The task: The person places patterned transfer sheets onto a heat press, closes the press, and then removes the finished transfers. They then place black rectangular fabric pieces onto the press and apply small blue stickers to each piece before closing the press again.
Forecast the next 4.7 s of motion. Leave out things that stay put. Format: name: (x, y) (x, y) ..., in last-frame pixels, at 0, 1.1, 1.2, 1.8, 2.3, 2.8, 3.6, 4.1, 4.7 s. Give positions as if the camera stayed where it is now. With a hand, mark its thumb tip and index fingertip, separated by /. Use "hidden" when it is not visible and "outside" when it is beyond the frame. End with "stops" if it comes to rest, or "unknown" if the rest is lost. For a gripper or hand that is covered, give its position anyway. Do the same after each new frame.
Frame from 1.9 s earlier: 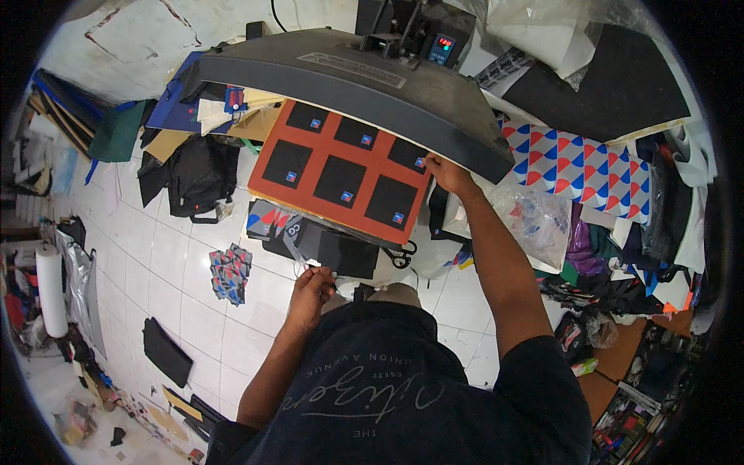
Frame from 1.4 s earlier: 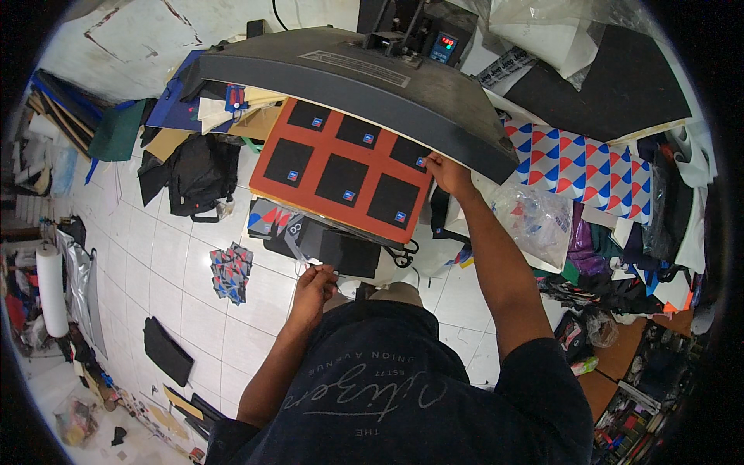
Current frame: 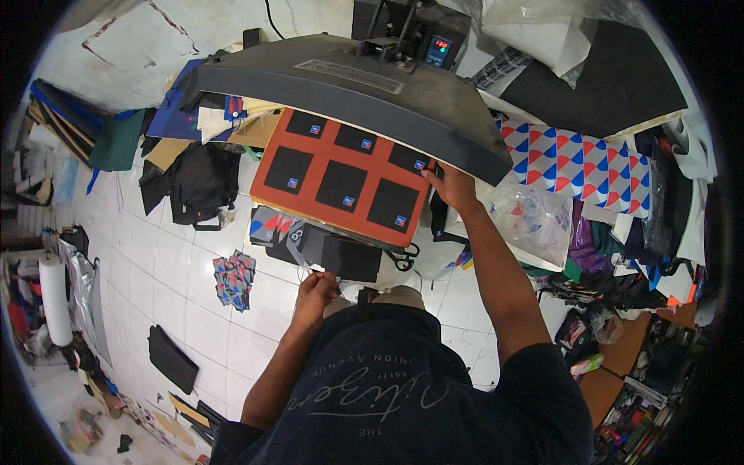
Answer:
dark gray heat press lid with handle: (355, 93) (355, 93) (355, 93) (355, 93) (355, 93) (355, 93) (355, 93) (347, 105) (336, 123)
small blue sticker: hidden (325, 289) (327, 286) (383, 265) (415, 250) (445, 235) hidden hidden hidden
left hand: (330, 278)/(332, 277) (325, 268)/(335, 267) (325, 266)/(336, 264) (387, 240)/(397, 236) (405, 231)/(418, 233) (396, 229)/(414, 236) (256, 327)/(259, 329) (237, 274)/(241, 274) (233, 306)/(237, 307)
right hand: (424, 176)/(432, 156) (444, 185)/(449, 176) (438, 194)/(442, 186) (390, 274)/(393, 262) (407, 272)/(413, 264) (454, 239)/(453, 234) (558, 186)/(562, 181) unknown

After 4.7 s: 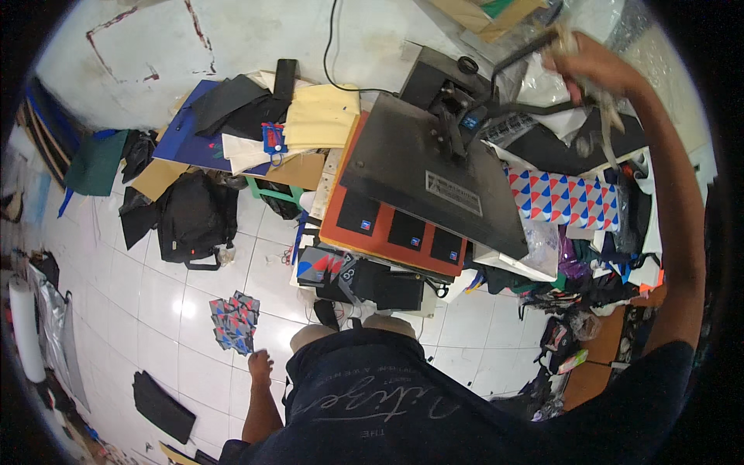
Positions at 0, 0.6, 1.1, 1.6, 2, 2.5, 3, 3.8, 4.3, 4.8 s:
dark gray heat press lid with handle: (428, 174) (417, 186) (409, 194) (408, 188) (403, 189) (403, 189) (403, 189) (403, 189) (403, 189) (404, 183)
left hand: (262, 351)/(265, 351) (491, 234)/(485, 206) (457, 239)/(447, 221) (416, 249)/(412, 231) (437, 349)/(426, 330) (469, 367)/(458, 352) outside/(540, 462) (402, 376)/(396, 377) (356, 301)/(356, 302) (322, 247)/(320, 248)
right hand: (546, 64)/(559, 72) (419, 272)/(424, 256) (394, 272)/(399, 252) (385, 261)/(397, 235) (431, 405)/(440, 381) (429, 436)/(438, 404) (440, 433)/(441, 403) (447, 421)/(439, 391) (427, 320)/(431, 308) (400, 260)/(418, 246)

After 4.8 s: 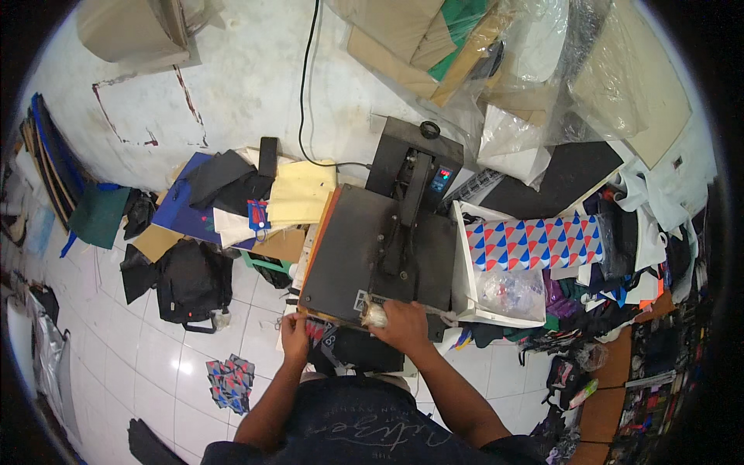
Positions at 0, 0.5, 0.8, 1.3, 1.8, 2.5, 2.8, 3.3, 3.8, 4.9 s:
dark gray heat press lid with handle: (380, 253) (381, 261) (380, 261) (380, 260) (381, 258) (377, 266) (366, 258) (367, 266) (386, 242) (420, 219)
left hand: (303, 316)/(302, 317) (289, 293)/(308, 294) (293, 295)/(313, 291) (298, 295)/(313, 287) (299, 300)/(310, 292) (299, 305)/(310, 300) (304, 295)/(314, 289) (292, 309)/(302, 302) (293, 297)/(303, 292) (315, 424)/(317, 425)
right hand: (372, 327)/(388, 314) (370, 331)/(387, 318) (370, 331)/(386, 318) (375, 331)/(390, 317) (373, 333)/(390, 319) (381, 337)/(391, 321) (388, 325)/(387, 320) (390, 333)/(397, 319) (481, 138)/(489, 118) (576, 118)/(583, 95)

